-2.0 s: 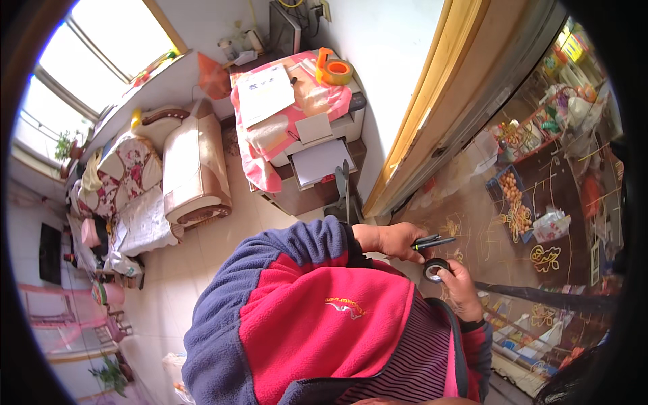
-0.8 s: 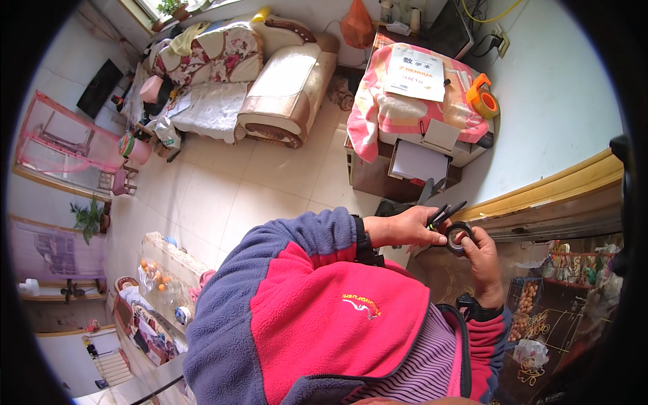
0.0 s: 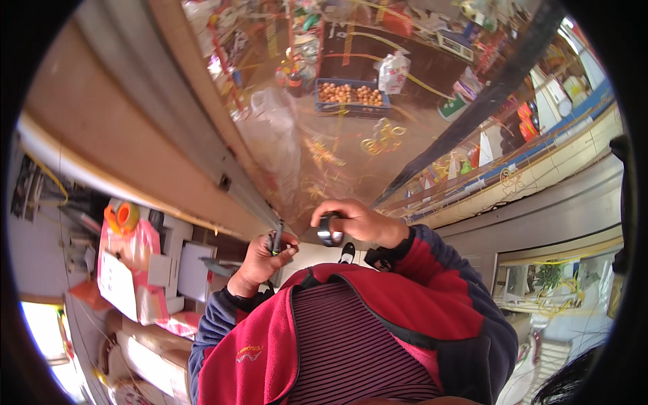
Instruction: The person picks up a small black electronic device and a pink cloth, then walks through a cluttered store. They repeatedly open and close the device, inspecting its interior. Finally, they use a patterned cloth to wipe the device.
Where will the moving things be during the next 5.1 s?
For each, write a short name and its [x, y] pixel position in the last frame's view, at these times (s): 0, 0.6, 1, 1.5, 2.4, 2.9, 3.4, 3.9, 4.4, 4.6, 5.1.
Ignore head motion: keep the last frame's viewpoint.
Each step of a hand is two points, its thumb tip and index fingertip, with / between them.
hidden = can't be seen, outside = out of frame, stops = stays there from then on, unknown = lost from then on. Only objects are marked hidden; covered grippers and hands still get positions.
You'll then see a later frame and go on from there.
roll of black tape: [329, 230] [417, 150] [438, 94] [440, 82] [427, 52] [451, 53] [470, 56] [467, 49] [448, 33] [437, 31] [424, 29]
bunch of black pens: [276, 239] [387, 170] [370, 100] [338, 39] [390, 25] [419, 18] [446, 24] [454, 23] [441, 25] [432, 24] [423, 17]
mesh door curtain with black center strip: [471, 122] [445, 49] [430, 35] [311, 15] hidden hidden hidden hidden hidden hidden hidden
left hand: [294, 252]/[294, 245] [389, 178]/[398, 176] [373, 105]/[380, 101] [341, 33]/[344, 36] [391, 23]/[392, 23] [419, 15]/[421, 18] [446, 21]/[448, 23] [454, 21]/[455, 23] [446, 27]/[444, 28] [435, 26]/[434, 28] [426, 16]/[426, 19]
right hand: [324, 229]/[316, 226] [416, 140]/[412, 141] [443, 90]/[440, 88] [444, 80]/[443, 77] [433, 49]/[428, 48] [455, 50]/[452, 50] [474, 54]/[471, 53] [471, 46]/[467, 45] [451, 31]/[449, 32] [446, 30]/[444, 31] [445, 26]/[443, 26]

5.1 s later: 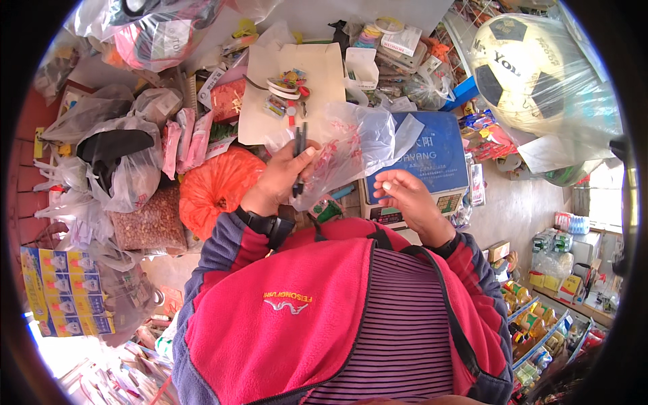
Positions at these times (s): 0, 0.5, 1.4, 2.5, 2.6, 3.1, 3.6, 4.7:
roll of black tape: [316, 190] [282, 179] [282, 179] [282, 179] [282, 179] [282, 179] [282, 179] hidden
bunch of black pens: [300, 159] [372, 179] [404, 165] [411, 178] [411, 179] [415, 182] [440, 227] [470, 330]
left hand: [310, 151]/[315, 151] [377, 173]/[389, 173] [359, 184]/[360, 173] [372, 195]/[384, 190] [373, 193]/[384, 191] [384, 201]/[390, 181] [420, 225]/[411, 225] [461, 323]/[460, 322]
right hand: [386, 182]/[378, 176] [394, 162]/[389, 164] [422, 146]/[416, 145] [430, 168]/[425, 160] [427, 169]/[424, 162] [431, 171]/[428, 165] [456, 216]/[453, 212] [482, 328]/[483, 324]

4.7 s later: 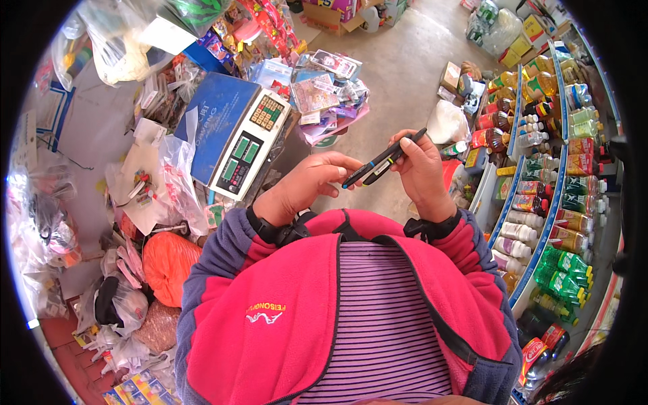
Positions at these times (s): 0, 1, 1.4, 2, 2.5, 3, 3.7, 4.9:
bunch of black pens: [385, 160] [384, 180] [378, 179] [372, 179] [373, 184] stops
left hand: [345, 169]/[360, 167] [347, 196]/[366, 188] [347, 194]/[359, 193] [342, 196]/[350, 194] [344, 195]/[351, 198] [343, 195]/[354, 200] [345, 195]/[355, 200] [369, 201]/[370, 209]
right hand: [404, 140]/[397, 136] [398, 165]/[393, 161] [389, 164]/[386, 161] [381, 161]/[380, 160] [377, 171]/[377, 168] [379, 174]/[378, 171] [379, 174]/[380, 172] [375, 178]/[373, 182]

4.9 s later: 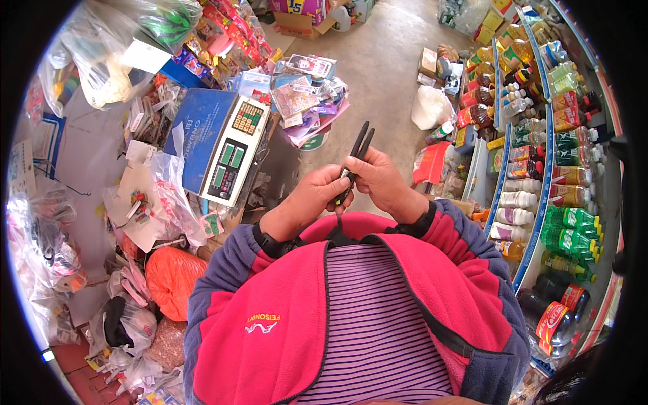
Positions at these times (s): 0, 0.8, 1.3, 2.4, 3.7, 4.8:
bunch of black pens: [353, 162] [366, 183] [369, 146] [318, 148] [320, 146] [338, 143]
clear plastic bag with red print: [173, 197] [173, 197] [173, 197] [168, 194] [123, 226] [129, 182]
left hand: [350, 179]/[353, 188] [354, 196]/[352, 208] [340, 189]/[347, 190] [182, 191]/[162, 194] [132, 228]/[123, 224] [162, 155]/[162, 146]
right hand: [351, 157]/[350, 161] [403, 123]/[400, 126] [370, 136]/[358, 145] [313, 148]/[314, 154] [323, 154]/[311, 151] [337, 146]/[332, 155]

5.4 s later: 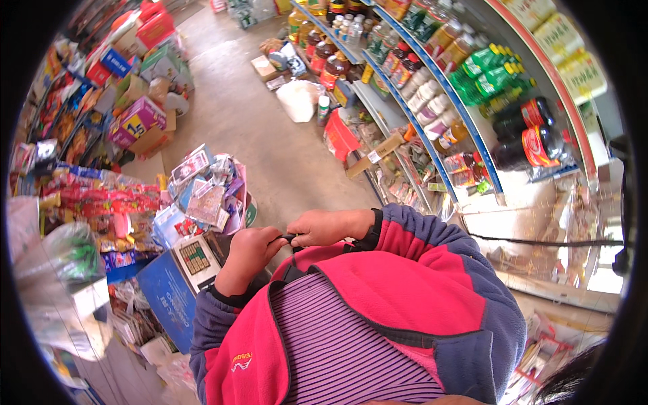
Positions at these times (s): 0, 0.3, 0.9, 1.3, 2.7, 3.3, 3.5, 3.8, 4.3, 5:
bunch of black pens: [289, 238] [302, 218] [359, 178] [413, 171] [433, 230] [445, 219] [444, 216] stops
left hand: [284, 241]/[276, 239] [278, 215]/[276, 212] [315, 164]/[313, 166] [389, 161]/[396, 145] [437, 215]/[441, 219] [447, 200]/[451, 205] [447, 198]/[450, 202] [443, 199]/[445, 198] [443, 206]/[446, 201] [446, 207]/[451, 198]
right hand: [292, 246]/[295, 240] [320, 226]/[322, 222] [368, 190]/[367, 194] [417, 182]/[407, 186] [428, 241]/[424, 242] [441, 232]/[435, 235] [438, 229]/[433, 234] [434, 229]/[431, 230] [433, 231]/[426, 232] [438, 226]/[429, 227]

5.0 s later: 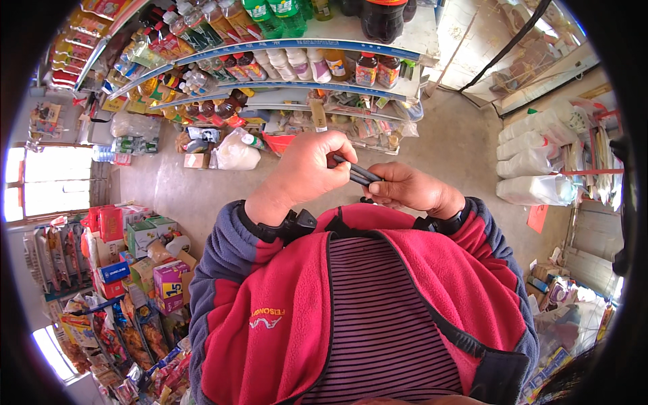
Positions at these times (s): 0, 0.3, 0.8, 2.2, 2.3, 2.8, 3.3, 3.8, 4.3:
bunch of black pens: [359, 174] [361, 169] [361, 169] [352, 178] [354, 180] [361, 185] [360, 194] [363, 191] [352, 186]
left hand: [351, 171]/[347, 158] [351, 163]/[350, 156] [345, 159]/[352, 152] [320, 160]/[327, 151] [311, 154]/[317, 151] [335, 180]/[324, 152] [347, 188]/[342, 174] [335, 172]/[339, 164] [329, 175]/[329, 168]
right hand: [368, 189]/[364, 195] [366, 182]/[365, 189] [370, 182]/[365, 190] [366, 190]/[358, 201] [368, 190]/[359, 201] [372, 195]/[364, 208] [377, 201]/[366, 214] [377, 200]/[369, 212] [367, 195]/[360, 207]

